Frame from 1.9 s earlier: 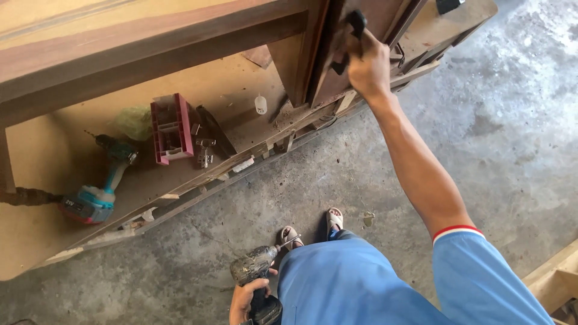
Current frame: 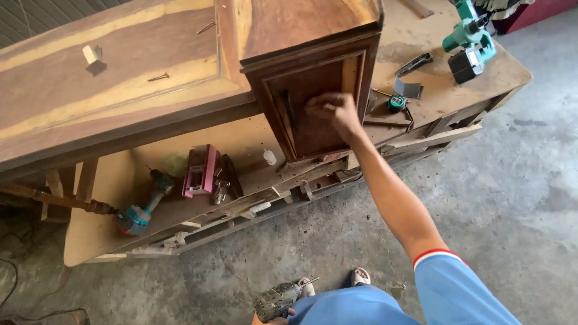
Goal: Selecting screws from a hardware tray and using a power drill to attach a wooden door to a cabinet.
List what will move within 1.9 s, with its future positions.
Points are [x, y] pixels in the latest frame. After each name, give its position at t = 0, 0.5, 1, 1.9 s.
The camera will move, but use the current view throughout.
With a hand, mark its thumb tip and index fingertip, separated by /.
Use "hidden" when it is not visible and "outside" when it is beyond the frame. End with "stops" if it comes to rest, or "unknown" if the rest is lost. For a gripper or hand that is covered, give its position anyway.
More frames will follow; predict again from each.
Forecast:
worn black cordless drill: hidden [281, 288] [375, 225] [320, 235]
right hand: [315, 109]/[310, 99] [329, 182]/[322, 172] [349, 231]/[355, 205] [323, 245]/[314, 215]

